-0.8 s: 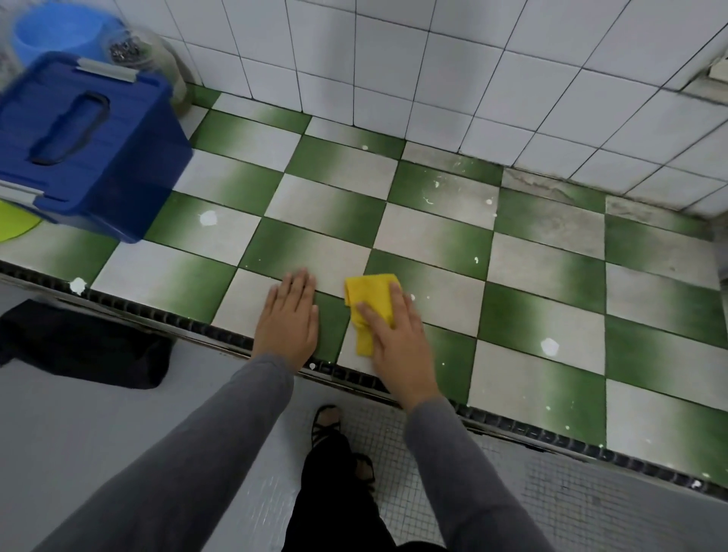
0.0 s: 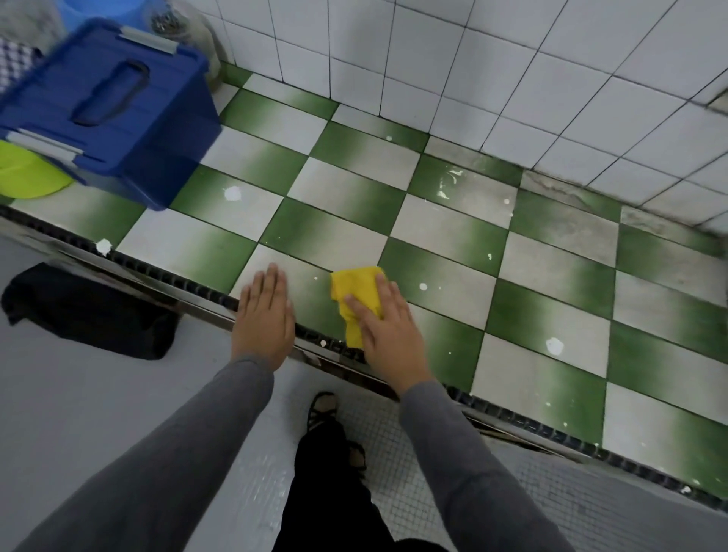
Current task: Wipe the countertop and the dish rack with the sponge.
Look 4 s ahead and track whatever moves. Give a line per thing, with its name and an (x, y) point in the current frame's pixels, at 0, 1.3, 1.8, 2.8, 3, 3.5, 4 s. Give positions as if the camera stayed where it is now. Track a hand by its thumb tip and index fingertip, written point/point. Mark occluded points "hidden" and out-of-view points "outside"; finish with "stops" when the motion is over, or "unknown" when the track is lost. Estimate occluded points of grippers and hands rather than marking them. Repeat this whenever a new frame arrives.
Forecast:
yellow sponge cloth: (357, 298) (427, 284) (551, 316) outside outside outside outside
left hand: (286, 300)/(276, 272) (316, 296)/(312, 263) (402, 285)/(396, 278) outside outside outside outside
right hand: (365, 327)/(353, 297) (436, 301)/(439, 277) (560, 338)/(576, 306) outside outside outside outside

